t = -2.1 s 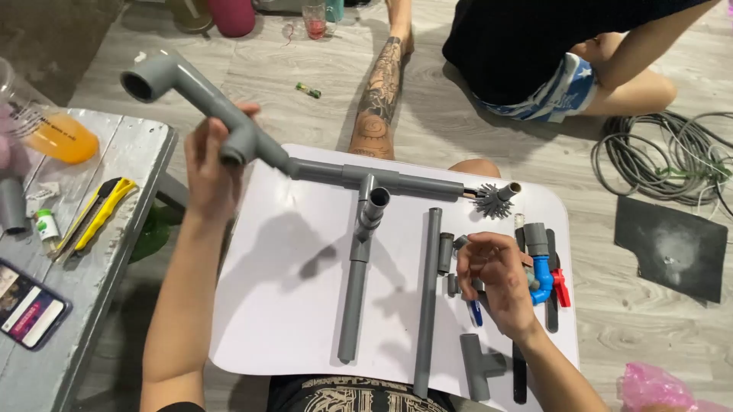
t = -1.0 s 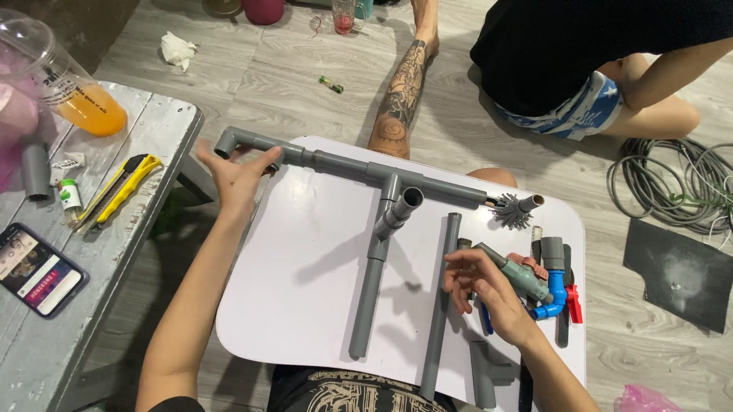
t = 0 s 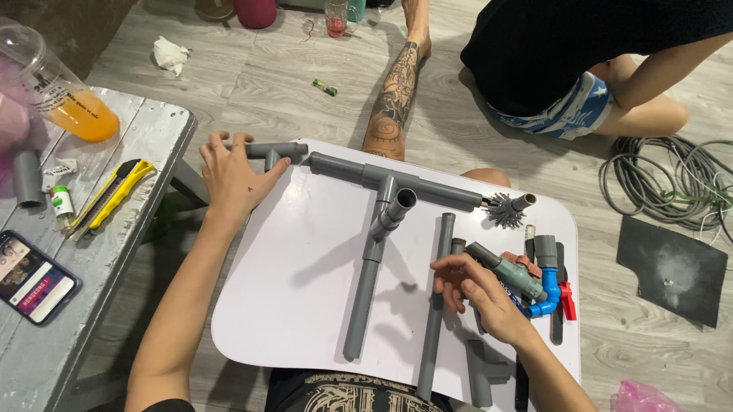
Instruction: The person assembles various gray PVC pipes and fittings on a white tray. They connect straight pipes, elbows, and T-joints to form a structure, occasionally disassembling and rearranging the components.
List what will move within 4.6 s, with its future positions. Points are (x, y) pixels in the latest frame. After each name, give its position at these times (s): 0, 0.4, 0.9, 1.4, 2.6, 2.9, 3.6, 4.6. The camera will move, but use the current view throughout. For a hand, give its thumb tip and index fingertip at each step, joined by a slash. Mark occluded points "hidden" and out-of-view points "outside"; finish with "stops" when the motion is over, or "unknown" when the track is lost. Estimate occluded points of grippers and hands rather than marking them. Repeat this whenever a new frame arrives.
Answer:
left hand: (288, 163)/(250, 142) (278, 151)/(271, 132) (296, 160)/(293, 139) (312, 170)/(308, 137) (329, 176)/(331, 142) (328, 167)/(328, 152) (327, 169)/(323, 155) (325, 168)/(322, 157)
right hand: (462, 281)/(432, 266) (460, 279)/(431, 269) (459, 278)/(430, 269) (454, 280)/(426, 273) (447, 282)/(421, 279) (453, 280)/(426, 281) (450, 279)/(423, 282) (447, 278)/(422, 281)

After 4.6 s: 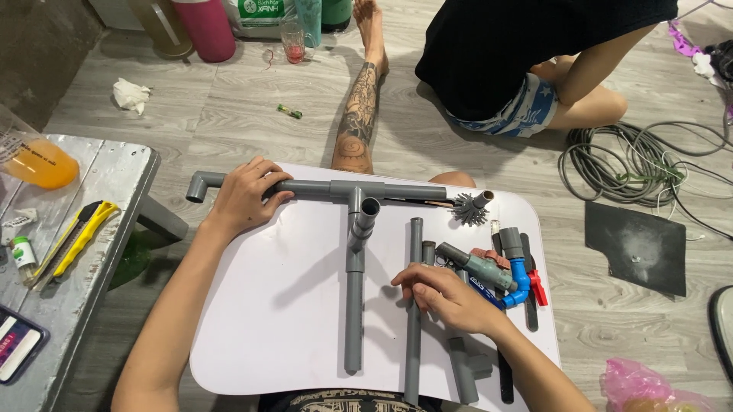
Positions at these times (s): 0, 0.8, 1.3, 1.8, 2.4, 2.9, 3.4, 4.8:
left hand: (292, 190)/(288, 180) (290, 205)/(290, 178) (301, 198)/(298, 182) (300, 195)/(295, 182) (298, 194)/(292, 179) (298, 193)/(293, 178) (294, 189)/(286, 176) (297, 199)/(295, 183)
right hand: (417, 280)/(396, 287) (414, 286)/(394, 289) (413, 287)/(392, 289) (414, 284)/(393, 291) (419, 281)/(397, 289) (429, 282)/(403, 290) (437, 276)/(410, 285) (416, 256)/(419, 218)

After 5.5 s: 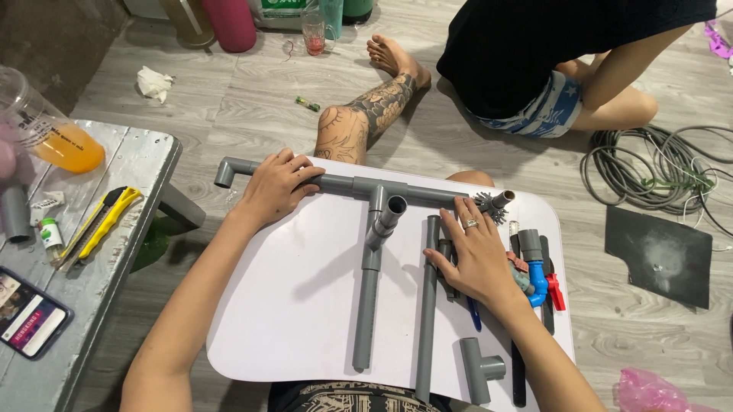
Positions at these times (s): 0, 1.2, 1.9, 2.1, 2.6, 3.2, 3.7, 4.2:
left hand: (319, 186)/(320, 173) (336, 147)/(344, 148) (372, 223)/(397, 208) (383, 242)/(403, 219) (387, 247)/(402, 232) stops
right hand: (424, 252)/(444, 212) (447, 253)/(446, 243) (445, 254)/(445, 250) (442, 257)/(441, 253) (440, 261)/(438, 257) stops

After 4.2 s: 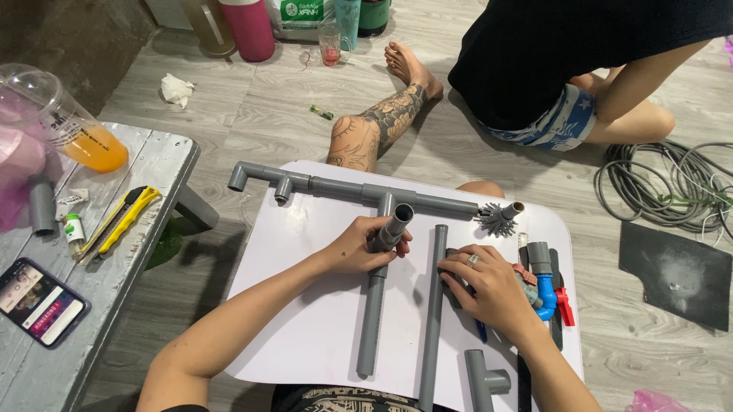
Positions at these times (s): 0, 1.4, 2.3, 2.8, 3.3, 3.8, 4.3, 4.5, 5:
stepped gray PVC reducer pipe: (394, 227) (396, 226) (391, 228) (385, 225) (435, 240) (420, 275) (406, 281) stops
left hand: (393, 252)/(408, 243) (400, 250)/(400, 220) (387, 267)/(375, 251) (393, 270)/(377, 252) (386, 268)/(387, 214) (385, 268)/(387, 215) (387, 265)/(390, 235) stops
right hand: (444, 272)/(440, 267) (437, 276)/(435, 262) (364, 221)/(385, 247) (370, 251)/(408, 251) (440, 257)/(448, 225) (415, 281)/(418, 260) (424, 271)/(430, 255) (461, 244)/(465, 240) (505, 232)/(521, 202)

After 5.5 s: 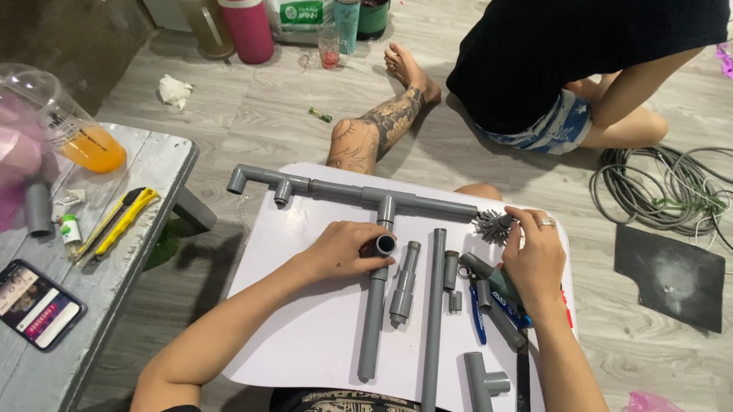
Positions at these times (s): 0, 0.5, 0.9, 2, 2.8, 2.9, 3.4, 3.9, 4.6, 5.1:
gray PVC branch with elbow and small tee: (276, 179) (274, 175) (269, 144) (584, 70) (554, 94) (554, 96) (582, 86) (674, 88) outside (729, 290)
gray PVC pipe frame with two T-joints: (388, 200) (387, 193) (395, 195) (517, 270) (511, 262) (512, 263) (530, 262) (561, 251) (541, 269) (541, 270)
medium straight gray PVC pipe: (372, 328) (364, 331) (346, 338) (324, 247) (328, 236) (332, 236) (347, 225) (323, 219) (401, 252) (405, 241)
short straight gray PVC pipe: (447, 209) (451, 201) (461, 215) (489, 357) (492, 357) (492, 359) (506, 353) (512, 329) (446, 268) (445, 267)
left hand: (392, 262)/(389, 240) (388, 253)/(382, 238) (387, 267)/(382, 248) (455, 291)/(424, 244) (463, 273)/(419, 251) (463, 274)/(420, 250) (424, 255)/(417, 223) (396, 219)/(387, 177) (482, 246)/(479, 251) (491, 243)/(469, 265)
right hand: (516, 226)/(504, 210) (503, 229)/(503, 206) (511, 236)/(498, 204) (500, 269)/(491, 254) (486, 267)/(487, 252) (486, 265)/(487, 254) (504, 261)/(506, 247) (545, 241)/(548, 234) (517, 273)/(558, 243) (519, 275)/(561, 244)

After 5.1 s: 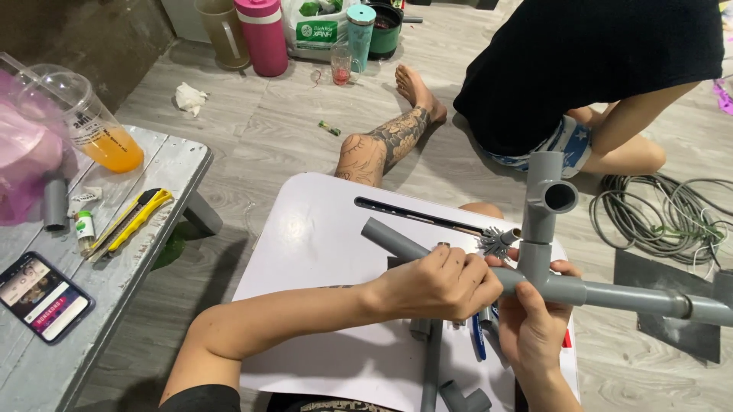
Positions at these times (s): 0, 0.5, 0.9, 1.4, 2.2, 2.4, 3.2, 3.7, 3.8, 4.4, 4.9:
gray PVC branch with elbow and small tee: (715, 309) (708, 288) (716, 275) (725, 259) (714, 224) (718, 225) (420, 151) (360, 198) (361, 205) (373, 211) (374, 215)
gray PVC pipe frame with two T-joints: (537, 285) (535, 284) (582, 268) (570, 256) (534, 259) (531, 261) (499, 288) (516, 245) (516, 255) (531, 265) (530, 265)
medium straight gray PVC pipe: (407, 250) (402, 248) (394, 269) (382, 263) (378, 299) stops
short straight gray PVC pipe: (444, 277) (437, 280) (429, 282) (403, 272) (392, 314) (395, 315) (400, 323) stops
left hand: (490, 255)/(468, 275) (475, 270)/(474, 260) (466, 317)/(469, 315) (426, 299)/(422, 297) (357, 377)/(392, 355) (357, 379)/(395, 361) (395, 203)/(418, 185) (389, 204)/(402, 198) (391, 211)/(407, 209) (399, 216)/(422, 212) (396, 221)/(421, 216)
right hand: (515, 289)/(557, 261) (518, 289)/(552, 260) (568, 269)/(600, 250) (555, 258)/(588, 238) (523, 260)/(548, 238) (517, 263)/(542, 240) (501, 305)/(475, 246) (538, 276)/(509, 238) (519, 270)/(493, 234) (524, 264)/(499, 230) (525, 264)/(498, 235)

